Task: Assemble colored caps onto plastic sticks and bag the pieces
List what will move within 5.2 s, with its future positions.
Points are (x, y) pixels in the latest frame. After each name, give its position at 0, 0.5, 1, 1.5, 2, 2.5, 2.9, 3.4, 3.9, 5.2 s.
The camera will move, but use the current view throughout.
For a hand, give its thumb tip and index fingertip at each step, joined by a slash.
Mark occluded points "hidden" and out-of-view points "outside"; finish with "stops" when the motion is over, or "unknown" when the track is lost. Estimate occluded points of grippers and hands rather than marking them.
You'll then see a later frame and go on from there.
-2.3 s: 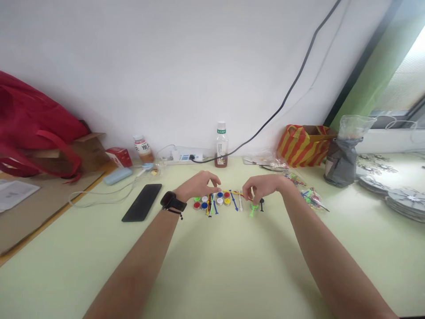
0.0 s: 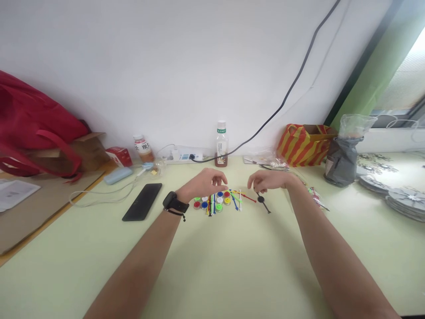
green plastic stick: (234, 198) (234, 198) (234, 198) (237, 199) (239, 201) (244, 197) (248, 194) stops
black cap: (260, 199) (224, 161) (226, 167) (230, 212) (228, 210) stops
black plastic stick: (264, 203) (225, 164) (227, 166) (248, 189) stops
white plastic stick: (240, 201) (240, 201) (240, 201) (240, 201) (240, 201) (240, 201) (240, 201) (240, 201) hidden (244, 212)
left hand: (229, 190)/(227, 187) (229, 169)/(226, 161) (233, 177)/(228, 174) (232, 220)/(234, 215) (232, 210)/(232, 204) (232, 197)/(231, 195) (231, 196)/(230, 195) (231, 195)/(229, 193) (246, 209)/(249, 205) (242, 201)/(245, 207)
right hand: (258, 195)/(252, 192) (229, 168)/(230, 167) (231, 173)/(230, 172) (244, 186)/(243, 186) (235, 197)/(236, 198) (251, 187)/(250, 187) (244, 190)/(242, 189) (243, 188)/(241, 189) (252, 186)/(251, 185) (250, 200)/(248, 200)

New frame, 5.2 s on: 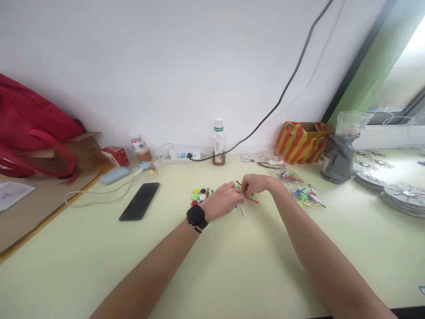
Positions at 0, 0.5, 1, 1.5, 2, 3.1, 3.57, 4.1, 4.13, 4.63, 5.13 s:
green plastic stick: (246, 192) (246, 192) (246, 192) (246, 192) (238, 202) (230, 207) (228, 201) (228, 201) (228, 201) hidden hidden
black plastic stick: (240, 184) (240, 184) (240, 184) (240, 184) (233, 198) (227, 202) (226, 199) (226, 199) (226, 199) hidden hidden
red plastic stick: (252, 199) (252, 199) (252, 199) (252, 199) (233, 205) (226, 208) (225, 205) (225, 205) (225, 205) hidden hidden
white plastic stick: (242, 210) (240, 207) (246, 204) (247, 204) (233, 208) (225, 208) hidden hidden hidden hidden hidden
blue plastic stick: hidden (234, 203) (234, 204) (232, 203) (230, 202) (225, 202) (224, 197) (224, 197) (224, 197) hidden hidden
clear plastic bag: (289, 176) (289, 176) (289, 176) (289, 176) (289, 176) (289, 176) (277, 176) (266, 176) (266, 176) (258, 166) (261, 156)
left hand: (239, 199)/(243, 206) (230, 195)/(233, 200) (231, 196)/(232, 200) (245, 203)/(248, 199) (226, 186)/(227, 182) (204, 189)/(202, 189) (203, 190)/(202, 189) (210, 186)/(209, 185) (212, 186)/(211, 184) (239, 195)/(240, 184) (250, 214)/(258, 205)
right hand: (248, 199)/(245, 198) (238, 198)/(244, 197) (241, 198)/(242, 197) (251, 189)/(247, 187) (239, 199)/(237, 199) (223, 204)/(227, 199) unknown

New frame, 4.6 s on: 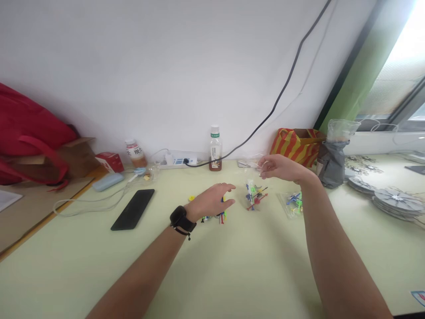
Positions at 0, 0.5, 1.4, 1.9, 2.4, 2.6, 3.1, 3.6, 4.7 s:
clear plastic bag: (254, 173) (258, 162) (253, 168) stops
blue cap: hidden (253, 206) (241, 190) (233, 180) (228, 176) (228, 176) (235, 203) (231, 201) (231, 200)
blue plastic stick: hidden (252, 209) (248, 205) (234, 180) (230, 174) (229, 177) (246, 198) stops
white cap: hidden hidden hidden (263, 203) (263, 203) (263, 203) (263, 203) hidden (234, 179)
white plastic stick: hidden hidden (258, 198) (260, 200) (260, 200) (260, 200) hidden hidden (236, 179)
left hand: (235, 201)/(237, 191) (247, 221)/(255, 212) (250, 217)/(258, 218) (233, 183)/(233, 178) (232, 178)/(232, 173) (232, 180)/(232, 176) (237, 206)/(239, 205) (233, 196)/(234, 193) (241, 187)/(239, 189)
right hand: (261, 177)/(261, 171) (277, 160)/(274, 156) (267, 207)/(260, 199) (238, 186)/(231, 181) (229, 179)/(231, 179) (231, 181)/(229, 176) (249, 197)/(248, 194) (266, 198)/(266, 198) (237, 183)/(235, 182)

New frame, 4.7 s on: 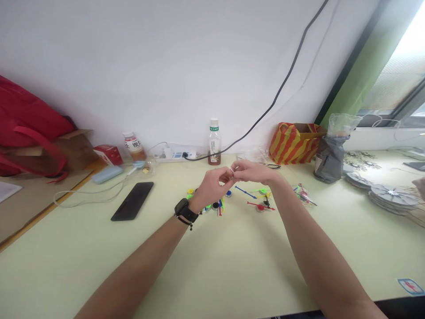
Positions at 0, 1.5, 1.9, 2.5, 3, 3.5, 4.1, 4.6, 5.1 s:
white cap: (232, 173) (235, 192) stops
white plastic stick: (234, 173) (246, 191) (246, 191) (246, 191) (246, 191) (246, 191) (246, 191) hidden hidden
green cap: (263, 191) (230, 174) (236, 199) (229, 198) stops
green plastic stick: (260, 191) (233, 173) (247, 181) (247, 190) stops
yellow cap: (269, 194) (269, 194) (269, 194) (262, 180) (257, 171) (232, 173) (230, 174) (234, 185) (239, 202)
yellow plastic stick: hidden (265, 196) (265, 196) (268, 192) (256, 169) (235, 173) (232, 174) (236, 172) (245, 181)
left hand: (239, 181)/(236, 183) (235, 179)/(238, 177) (239, 203)/(238, 203) (231, 201)/(234, 198) (236, 188)/(237, 181) (235, 176)/(234, 171) (231, 177)/(235, 174) (236, 189)/(232, 190) (240, 204)/(240, 206)
right hand: (234, 177)/(233, 176) (234, 178)/(234, 176) (247, 183)/(245, 182) (270, 195)/(265, 191) (257, 181)/(261, 173) (233, 171)/(230, 173) (234, 176)/(227, 168) (238, 178)/(236, 178) (241, 186)/(244, 184)

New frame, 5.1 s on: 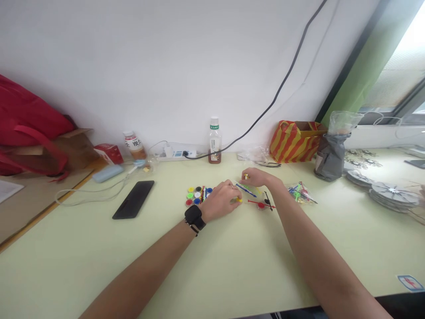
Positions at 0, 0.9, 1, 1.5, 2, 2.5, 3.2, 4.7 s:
black cap: (267, 201) (272, 188) (269, 186) (256, 178) (229, 168) (234, 205) (233, 209) hidden
black plastic stick: (268, 201) (273, 189) (270, 186) (254, 173) (232, 168) (250, 177) (249, 183) (247, 182)
red cap: (261, 205) (261, 205) (261, 205) (261, 205) (261, 205) (261, 205) (256, 193) hidden
red plastic stick: (262, 203) (262, 203) (262, 203) (262, 203) (262, 203) (262, 203) (257, 192) hidden
left hand: (241, 202)/(241, 204) (237, 200)/(234, 193) (237, 200)/(234, 193) (235, 195)/(235, 187) (233, 172)/(234, 169) (237, 212)/(239, 210) (238, 207)/(235, 194) (242, 206)/(245, 195)
right hand: (241, 184)/(244, 182) (268, 192)/(273, 192) unknown

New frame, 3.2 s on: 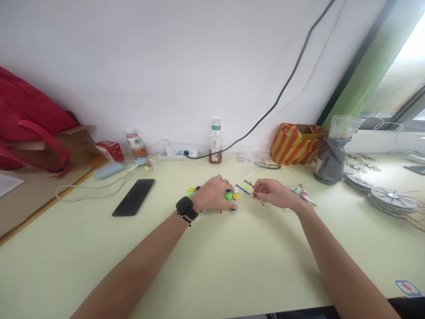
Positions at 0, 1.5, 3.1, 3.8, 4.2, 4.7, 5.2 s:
blue plastic stick: (244, 190) (242, 189) hidden (238, 199) (238, 199) hidden hidden
black plastic stick: (249, 183) (248, 182) (248, 207) (246, 200) stops
red cap: (256, 194) hidden hidden (234, 201) stops
clear plastic bag: (301, 194) (301, 194) (289, 200) (273, 189) (268, 161) (279, 156) (261, 157)
blue stick with cap: hidden hidden hidden (268, 191) (261, 187) (261, 187) hidden
left hand: (237, 208)/(234, 195) (242, 206)/(245, 196) (254, 217)/(251, 207) (240, 188)/(240, 181) (239, 179)/(237, 174) (242, 188)/(240, 186) (246, 197)/(242, 198)
right hand: (259, 197)/(257, 196) (245, 193)/(246, 195) (277, 181)/(275, 180) (279, 177)/(280, 181) (281, 159)/(280, 156) (295, 155)/(290, 151) (257, 189)/(259, 189)

